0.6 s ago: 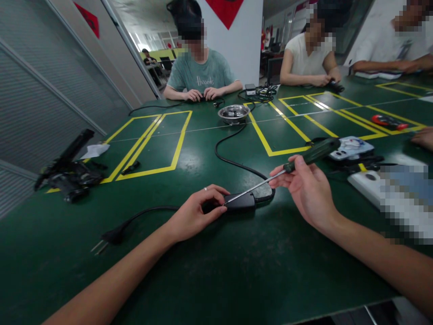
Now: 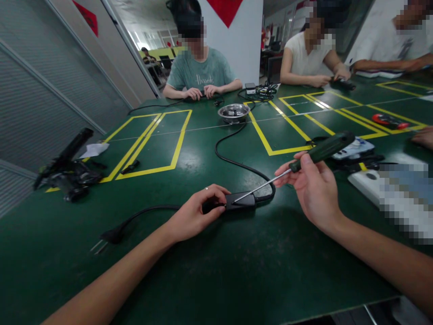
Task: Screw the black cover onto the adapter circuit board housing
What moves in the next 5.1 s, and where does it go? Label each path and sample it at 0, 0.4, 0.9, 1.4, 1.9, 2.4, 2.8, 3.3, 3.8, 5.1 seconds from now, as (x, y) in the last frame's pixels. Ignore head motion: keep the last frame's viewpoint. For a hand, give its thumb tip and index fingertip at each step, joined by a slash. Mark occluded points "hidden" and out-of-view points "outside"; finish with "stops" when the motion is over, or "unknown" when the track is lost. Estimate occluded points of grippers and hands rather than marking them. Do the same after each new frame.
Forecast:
green-handled screwdriver: (296, 165) (293, 168) (290, 169) (292, 170) (288, 168) (288, 169) (287, 167) (305, 151) (296, 185) (308, 177)
black adapter cover: (240, 200) (240, 200) (241, 199) (241, 200) (240, 200) (240, 199) (240, 199) (240, 199) (236, 196) (243, 220)
black adapter housing base: (240, 207) (241, 208) (240, 207) (240, 208) (240, 207) (241, 206) (240, 207) (239, 207) (236, 204) (160, 180)
left hand: (225, 207)/(226, 206) (224, 202)/(227, 204) (223, 203)/(227, 204) (223, 202)/(228, 205) (223, 200)/(228, 204) (224, 203)/(228, 204) (223, 204)/(228, 204) (222, 200)/(228, 204) (234, 210)/(241, 191) (250, 240)/(247, 211)
right hand: (303, 155)/(297, 157) (299, 159)/(294, 158) (290, 163)/(286, 163) (287, 162)/(285, 165) (296, 160)/(289, 152) (289, 163)/(287, 156) (289, 165)/(288, 158) (309, 138)/(304, 143) (279, 173)/(284, 170) (251, 240)/(237, 210)

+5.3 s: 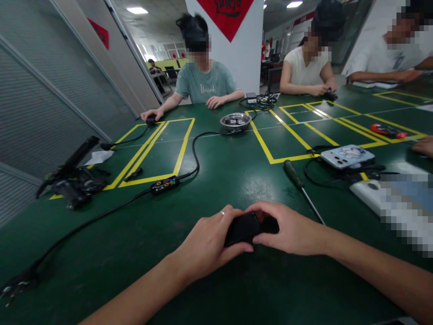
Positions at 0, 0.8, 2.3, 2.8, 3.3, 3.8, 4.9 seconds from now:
black adapter cover: (242, 228) (286, 167) (269, 172) stops
black adapter housing base: (164, 190) (164, 189) (175, 188) (239, 219) (238, 224) (239, 231) (234, 234)
circuit board with power cord: (164, 185) (162, 185) (156, 171) (185, 183) (233, 217) (237, 225) (233, 227)
left hand: (252, 251)/(246, 219) (169, 187)/(166, 180) (158, 174)/(150, 172) (192, 190)/(185, 180) (230, 230)/(226, 210) (229, 237)/(240, 219) (216, 232)/(215, 232)
right hand: (256, 244)/(244, 217) (293, 159)/(289, 158) (179, 197)/(176, 191) (244, 228)/(248, 223) (255, 219)/(244, 207) (258, 222)/(246, 221) (255, 224)/(252, 224)

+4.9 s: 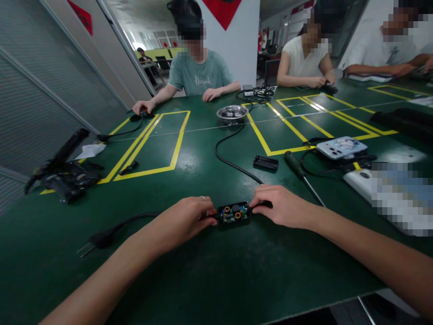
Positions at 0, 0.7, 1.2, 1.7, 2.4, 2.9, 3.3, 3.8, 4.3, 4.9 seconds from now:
green-handled screwdriver: (303, 177) (303, 177) (303, 177) (303, 177) (303, 177) (303, 177) (303, 177) (303, 177) (313, 182) (310, 165)
black adapter cover: (266, 163) (269, 166) (269, 167) (271, 164) (263, 177) (258, 189) (235, 206) (230, 208) (240, 206) (243, 204)
black adapter housing base: (234, 219) (233, 220) (234, 218) (233, 218) (234, 217) (233, 216) (235, 216) (230, 217) (242, 215) (245, 214)
left hand: (216, 220)/(214, 220) (217, 219)/(213, 217) (217, 217)/(215, 216) (217, 217)/(216, 216) (220, 218)/(216, 217) (219, 217)/(216, 217) (219, 217)/(216, 217) (217, 223)/(216, 212) (248, 222)/(248, 192) (243, 220)/(250, 207)
right hand: (254, 212)/(251, 212) (273, 174)/(271, 167) (275, 174)/(271, 163) (275, 170)/(273, 160) (269, 176)/(263, 158) (257, 200)/(244, 174) (249, 217)/(234, 193) (240, 220)/(235, 202) (292, 167)/(303, 162) (297, 138)/(298, 150)

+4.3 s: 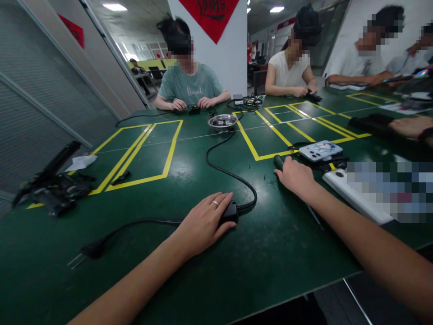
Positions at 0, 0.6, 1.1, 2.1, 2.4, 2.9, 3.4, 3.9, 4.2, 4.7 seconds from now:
green-handled screwdriver: (296, 183) (287, 168) (294, 149) (281, 162) (281, 162) (282, 162) (281, 163) (279, 161) stops
left hand: (236, 224)/(235, 195) (231, 222)/(237, 209) (230, 221)/(237, 210) (229, 218)/(237, 207) (229, 217)/(236, 205) (230, 217)/(234, 202) (231, 218)/(234, 200) (231, 218)/(233, 203) stops
right hand: (277, 170)/(287, 166) (276, 145)/(279, 155) (286, 143)/(294, 140) (282, 149)/(280, 156) (282, 149)/(281, 156) (282, 148)/(280, 156) (281, 148)/(280, 156) (279, 149)/(277, 153) stops

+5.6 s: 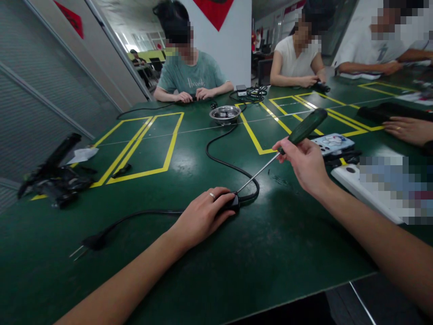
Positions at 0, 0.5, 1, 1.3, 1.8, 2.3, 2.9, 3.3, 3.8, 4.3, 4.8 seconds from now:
green-handled screwdriver: (284, 150) (313, 142) (318, 138) (309, 138) (288, 149) (267, 167) (266, 167) (268, 167) (264, 169) (266, 168) (265, 163)
black adapter housing base: (232, 209) (231, 209) (226, 209) (224, 210) (225, 204) stops
left hand: (232, 212)/(236, 196) (231, 212)/(237, 196) (219, 217)/(222, 191) (212, 214)/(217, 198) (208, 197)/(217, 197) (209, 197)/(217, 198) (210, 196)/(216, 200) (216, 205)/(216, 201) (217, 211)/(217, 201) (212, 203)/(217, 203) (212, 200)/(218, 202)
right hand: (283, 141)/(281, 144) (320, 121)/(306, 127) (314, 131)/(309, 128) (304, 135)/(303, 131) (300, 133)/(289, 139) (265, 162)/(266, 160) (263, 164)/(267, 162) (265, 162)/(268, 159) (259, 172)/(260, 164) (261, 166)/(260, 165) (263, 165)/(262, 161)

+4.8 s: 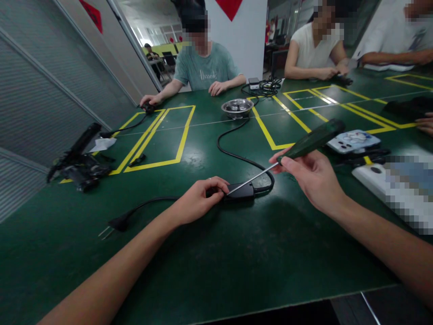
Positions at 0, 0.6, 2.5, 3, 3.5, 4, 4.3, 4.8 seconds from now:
green-handled screwdriver: (287, 157) (309, 139) (292, 170) stops
black adapter cover: (239, 190) (239, 190) (175, 166) (234, 173) (264, 154) (289, 143) (286, 149) (260, 156)
black adapter housing base: (239, 198) (240, 197) (178, 171) (166, 176) stops
circuit board with power cord: hidden hidden hidden (165, 172) (166, 171) (162, 169) (159, 164) (154, 160)
left hand: (224, 193)/(230, 196) (226, 188)/(232, 193) (184, 173)/(181, 160) (222, 195)/(222, 173) (175, 175)/(167, 171) (174, 171)/(166, 166) (172, 167)/(161, 163) (168, 161)/(156, 161)
right hand: (283, 159)/(281, 155) (310, 129)/(306, 134) unknown

